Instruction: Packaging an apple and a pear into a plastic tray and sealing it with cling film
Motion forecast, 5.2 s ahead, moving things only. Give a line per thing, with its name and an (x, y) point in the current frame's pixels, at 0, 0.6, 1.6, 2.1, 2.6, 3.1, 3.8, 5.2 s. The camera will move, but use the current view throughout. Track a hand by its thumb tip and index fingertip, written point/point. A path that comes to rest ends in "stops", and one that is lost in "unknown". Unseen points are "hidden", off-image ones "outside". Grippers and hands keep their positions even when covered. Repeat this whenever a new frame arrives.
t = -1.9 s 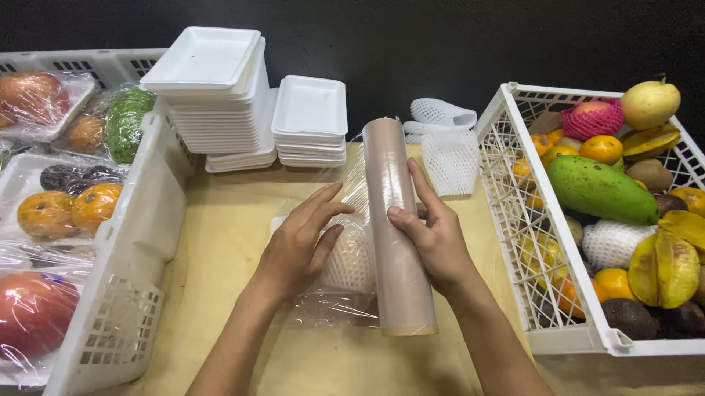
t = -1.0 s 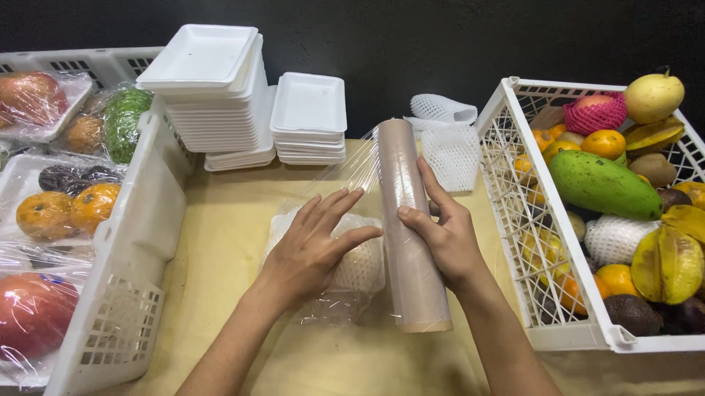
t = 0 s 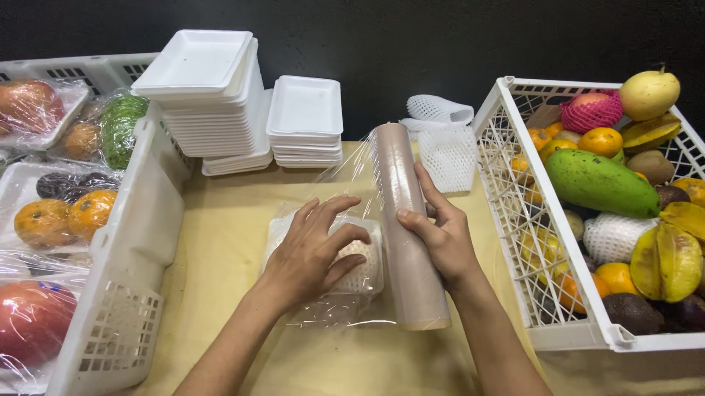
left hand: (363, 259)/(365, 240) (365, 261)/(367, 252) (359, 257)/(368, 251) (361, 249)/(366, 235) (374, 253)/(373, 255) (382, 263)/(384, 249) (371, 264)/(374, 274) (377, 240)/(381, 233)

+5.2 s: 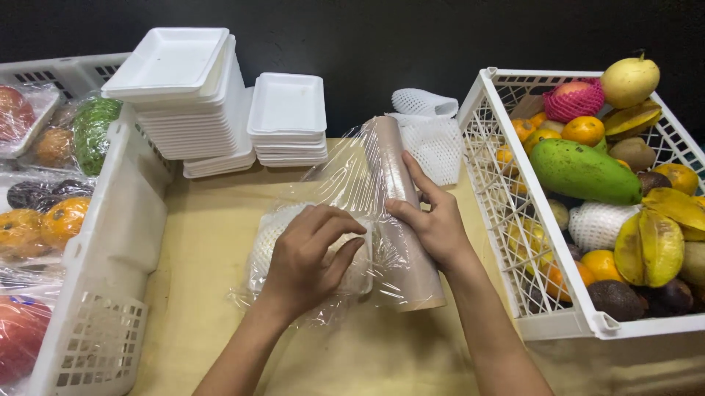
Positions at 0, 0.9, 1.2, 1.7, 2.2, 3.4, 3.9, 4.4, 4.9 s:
roll of cling film: (401, 212) (413, 222) (413, 222) (412, 223) (414, 223) (418, 226) (420, 221) stops
left hand: (361, 239)/(364, 231) (353, 226)/(374, 244) (360, 237)/(378, 266) (376, 262)/(376, 271) (373, 261)/(381, 271) (373, 264)/(370, 280) (368, 259)/(393, 254) (371, 263)/(379, 271) (367, 261)/(392, 254)
right hand: (389, 202)/(406, 154) (399, 215)/(419, 164) (399, 214)/(419, 164) (399, 214)/(419, 165) (400, 215)/(421, 165) (405, 220)/(420, 175) (407, 217)/(421, 170) (408, 217)/(423, 171) (405, 212)/(420, 163)

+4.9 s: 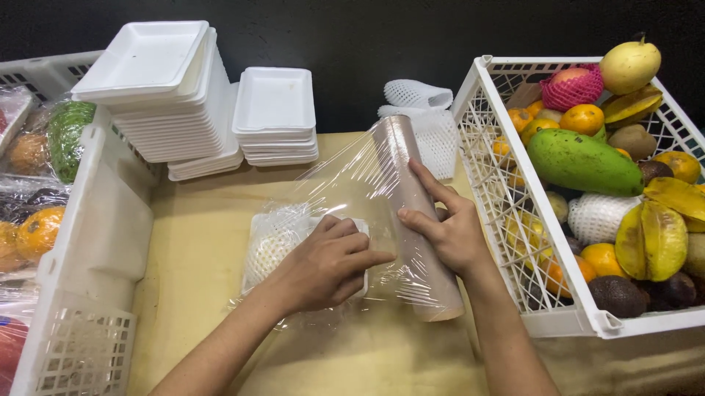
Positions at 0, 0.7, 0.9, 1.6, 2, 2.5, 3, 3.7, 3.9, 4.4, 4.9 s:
roll of cling film: (416, 217) (415, 213) (416, 212) (413, 219) (419, 219) (407, 213) (411, 213) (419, 208) (419, 210) (425, 225) (443, 233)
left hand: (360, 266)/(386, 258) (360, 267)/(391, 245) (364, 268)/(389, 259) (381, 281)/(377, 284) (388, 283)/(381, 284) (358, 299)/(361, 315) (378, 290)/(382, 301) (375, 315)/(389, 333) (377, 346)/(396, 311) (360, 234)/(356, 230) (353, 233)/(351, 234)
right hand: (399, 213)/(414, 161) (395, 210)/(410, 156) (400, 210)/(414, 157) (394, 212)/(412, 164) (400, 210)/(412, 162) (388, 205)/(401, 159) (392, 207)/(406, 158) (400, 203)/(412, 156) (400, 204)/(412, 155) (407, 217)/(422, 168) (425, 231)/(439, 178)

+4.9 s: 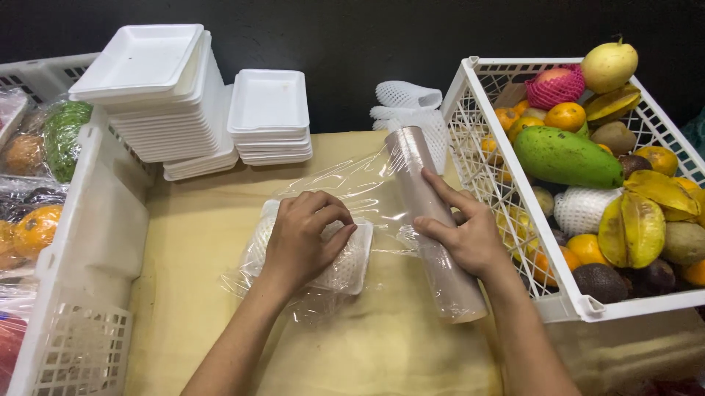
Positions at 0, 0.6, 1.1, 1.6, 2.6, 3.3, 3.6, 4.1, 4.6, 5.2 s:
roll of cling film: (434, 222) (424, 241) (423, 254) (408, 253) (408, 253) (406, 253) (419, 241) (422, 239) (426, 237) (429, 237)
white tray with foam-netted apple and pear: (307, 245) (308, 248) (313, 246) (308, 244) (290, 254) stops
left hand: (348, 227)/(346, 227) (345, 231)/(346, 229) (299, 223)/(294, 190) (273, 225)/(259, 212) (249, 254)/(229, 237) (374, 246)/(381, 234) (374, 266)/(382, 257) (373, 252)/(388, 260) (375, 249)/(370, 266) (370, 257)/(370, 259)
right hand: (418, 223)/(429, 172) (409, 239)/(424, 191) (413, 232)/(412, 209) (336, 314)/(368, 253) (328, 305)/(362, 247) (390, 245)/(397, 203) (405, 230)/(410, 189) stops

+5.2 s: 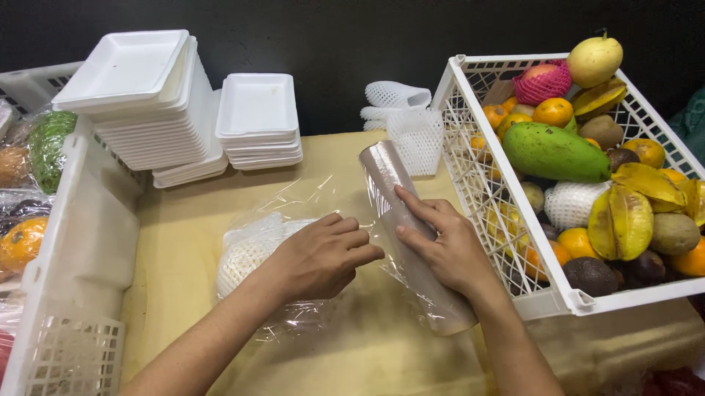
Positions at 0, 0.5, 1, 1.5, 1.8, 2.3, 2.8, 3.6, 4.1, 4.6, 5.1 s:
roll of cling film: (416, 236) (422, 234) (422, 228) (420, 227) (419, 227) (421, 228) (419, 232) (441, 263) (447, 267) (440, 264) (445, 277)
left hand: (360, 259)/(360, 260) (357, 280)/(341, 279) (369, 292)/(382, 298) (363, 381)/(335, 377) outside (387, 276)/(387, 264) (386, 227)/(384, 234) (388, 242)/(381, 232) (374, 193)/(368, 209) (395, 214)/(393, 215) (368, 189)/(368, 190)
right hand: (397, 230)/(398, 187) (405, 231)/(405, 186) (409, 226)/(405, 183) (404, 223)/(404, 182) (403, 224)/(403, 183) (407, 225)/(405, 183) (403, 230)/(400, 187) (427, 261)/(423, 216) (433, 265)/(429, 220) (427, 262)/(426, 215) (435, 275)/(434, 230)

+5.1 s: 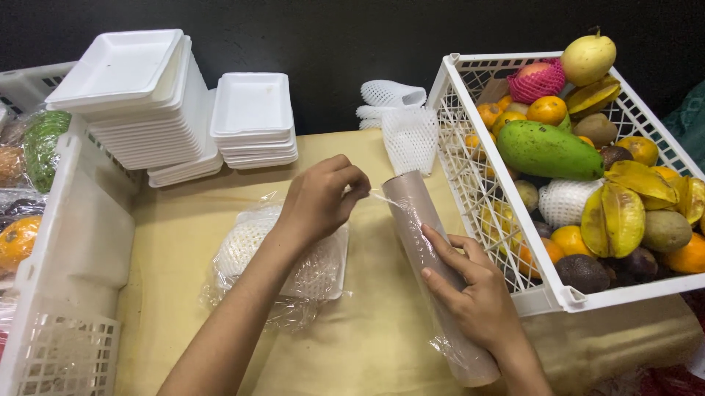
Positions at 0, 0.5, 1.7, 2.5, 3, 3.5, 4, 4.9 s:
roll of cling film: (439, 275) (445, 276) (444, 287) (470, 279) stops
left hand: (362, 188)/(362, 189) (383, 193)/(383, 200) (381, 170)/(378, 172) (389, 157)/(388, 158) (394, 171)/(392, 171) (317, 238)/(321, 207) (319, 238)/(317, 221) (309, 258)/(309, 224)
right hand: (429, 273)/(427, 228) (432, 273)/(430, 230) (432, 284)/(431, 243) (403, 263)/(416, 218) (335, 218)/(330, 227) (345, 229)/(337, 233) (346, 239)/(342, 244) (340, 233)/(347, 216)

